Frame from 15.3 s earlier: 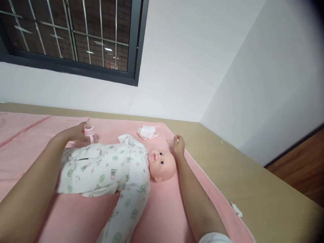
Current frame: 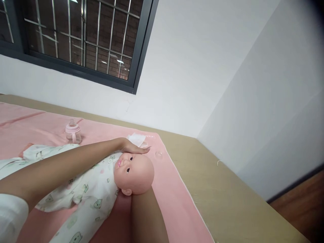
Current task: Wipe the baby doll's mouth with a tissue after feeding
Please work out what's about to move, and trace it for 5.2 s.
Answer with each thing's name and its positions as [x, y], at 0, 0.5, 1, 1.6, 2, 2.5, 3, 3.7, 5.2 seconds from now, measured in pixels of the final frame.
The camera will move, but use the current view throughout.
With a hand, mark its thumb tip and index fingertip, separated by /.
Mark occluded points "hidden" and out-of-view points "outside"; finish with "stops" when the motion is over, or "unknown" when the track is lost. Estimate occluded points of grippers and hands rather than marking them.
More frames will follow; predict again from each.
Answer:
white tissue: [137, 140] [137, 140] [137, 140] [137, 142] [142, 145] [130, 150] [121, 151] [116, 168] [118, 172]
left hand: [151, 151]/[149, 152] [154, 156]/[151, 162] [154, 156]/[147, 168] [133, 139]/[133, 142] [124, 138]/[125, 128] [119, 145]/[125, 132] [112, 149]/[107, 150] [119, 164]/[113, 160] [122, 165]/[117, 164]
right hand: [134, 186]/[129, 189] [148, 143]/[146, 146] [143, 145]/[141, 146] [149, 141]/[146, 141] [143, 136]/[146, 134] [124, 136]/[121, 133] [121, 136]/[121, 132] [141, 146]/[139, 145] [143, 149]/[142, 148]

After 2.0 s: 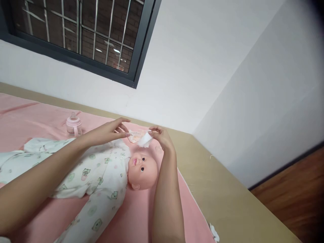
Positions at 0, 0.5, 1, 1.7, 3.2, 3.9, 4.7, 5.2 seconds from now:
white tissue: [144, 140] [136, 145] [127, 146] [122, 162] [123, 165] [127, 160] [130, 159] [130, 164]
left hand: [132, 133]/[131, 123] [128, 141]/[131, 127] [124, 144]/[117, 145] [129, 158]/[122, 155] [130, 159]/[125, 158] [129, 154]/[133, 155] [130, 153]/[133, 155] [129, 157]/[132, 161]
right hand: [148, 132]/[149, 130] [134, 132]/[131, 129] [132, 132]/[130, 128] [143, 141]/[142, 140] [144, 144]/[144, 143] stops

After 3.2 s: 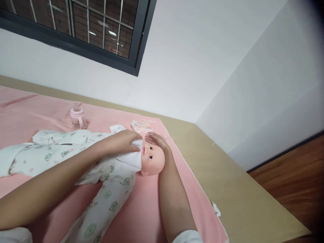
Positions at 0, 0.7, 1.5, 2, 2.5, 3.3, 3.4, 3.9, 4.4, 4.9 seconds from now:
white tissue: [132, 155] [134, 150] [137, 149] [138, 153] [137, 149] [135, 156] [134, 157] [134, 153] [135, 150] [136, 148]
left hand: [139, 149]/[134, 148] [138, 144]/[141, 145] [139, 143]/[141, 145] [138, 147]/[141, 150] [137, 142]/[139, 146] [135, 152]/[131, 150] [134, 152]/[131, 152] [135, 146]/[133, 150] [138, 143]/[139, 147] [140, 143]/[144, 145]

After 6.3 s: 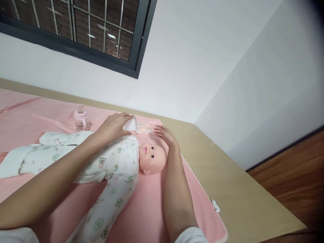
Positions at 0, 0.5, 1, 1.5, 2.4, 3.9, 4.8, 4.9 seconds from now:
pink baby bottle: [82, 118] [82, 118] [82, 118] [82, 118] [82, 118] [83, 117] [127, 120] [128, 124]
white tissue: [131, 125] [131, 131] [137, 132] [149, 130] [137, 122] [143, 124] stops
clear plastic bottle cap: hidden hidden hidden hidden hidden [163, 139] [157, 111] [154, 109]
left hand: [130, 131]/[133, 116] [139, 132]/[139, 125] [125, 120]/[132, 120] [87, 96]/[87, 95] [75, 102]/[73, 102] [87, 121]/[84, 116] [125, 127]/[134, 106] [128, 130]/[138, 108]
right hand: [156, 127]/[155, 126] [141, 125]/[136, 128] [149, 131]/[139, 125] [158, 135]/[154, 126] [150, 127]/[149, 124] [162, 140]/[169, 135] [156, 114]/[162, 105] [153, 115]/[160, 101]

